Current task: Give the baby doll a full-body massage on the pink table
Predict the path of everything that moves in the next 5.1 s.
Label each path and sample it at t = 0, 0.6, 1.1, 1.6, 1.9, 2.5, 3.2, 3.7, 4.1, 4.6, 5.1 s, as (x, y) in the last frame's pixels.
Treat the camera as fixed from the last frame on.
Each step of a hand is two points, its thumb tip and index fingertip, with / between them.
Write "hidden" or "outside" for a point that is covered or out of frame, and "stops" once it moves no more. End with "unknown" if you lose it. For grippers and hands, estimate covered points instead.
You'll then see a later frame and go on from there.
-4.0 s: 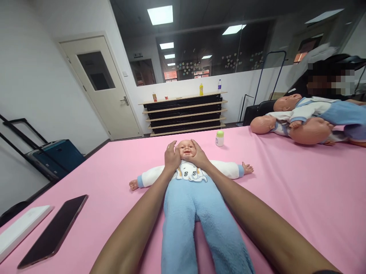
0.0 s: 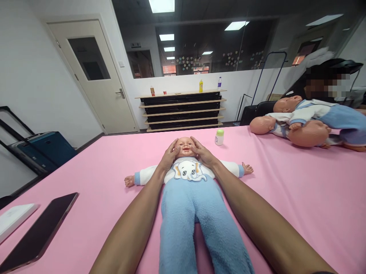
left hand: (181, 147)/(178, 139) (185, 152)/(178, 139) (180, 146)/(178, 139) (183, 150)/(178, 139) (181, 148)/(178, 139) (183, 150)/(178, 139) (183, 150)/(178, 139) (186, 153)/(178, 139) (181, 147)/(178, 139) (183, 150)/(178, 139) (185, 153)/(177, 139)
right hand: (192, 147)/(192, 137) (190, 153)/(192, 137) (192, 147)/(192, 137) (192, 150)/(192, 137) (193, 146)/(192, 137) (193, 147)/(192, 137) (192, 150)/(192, 137) (189, 153)/(192, 137) (194, 144)/(192, 137) (191, 151)/(192, 137) (189, 153)/(192, 137)

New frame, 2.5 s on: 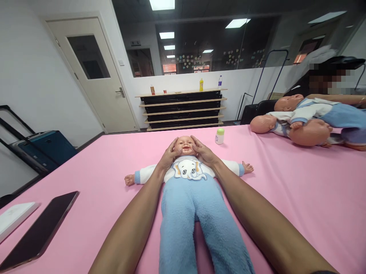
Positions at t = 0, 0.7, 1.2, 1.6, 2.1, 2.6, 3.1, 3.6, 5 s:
right hand: (193, 146)/(192, 136) (192, 148)/(192, 136) (190, 152)/(193, 136) (194, 143)/(193, 136) (191, 150)/(192, 136) (190, 152)/(192, 136) (194, 143)/(192, 136) (190, 151)/(193, 136) (190, 151)/(192, 136)

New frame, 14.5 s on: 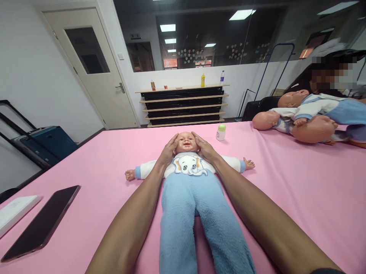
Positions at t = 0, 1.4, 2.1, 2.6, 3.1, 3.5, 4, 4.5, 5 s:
left hand: (180, 141)/(179, 134) (180, 141)/(179, 134) (181, 142)/(178, 134) (183, 145)/(179, 134) (185, 147)/(178, 134) (179, 140)/(178, 134) (184, 147)/(178, 134) (186, 149)/(178, 134) (182, 144)/(178, 134)
right hand: (196, 138)/(193, 132) (196, 138)/(193, 132) (195, 139)/(193, 132) (192, 145)/(193, 132) (189, 149)/(193, 132) (195, 139)/(193, 132) (193, 144)/(193, 132) (189, 148)/(193, 132) (195, 140)/(193, 132)

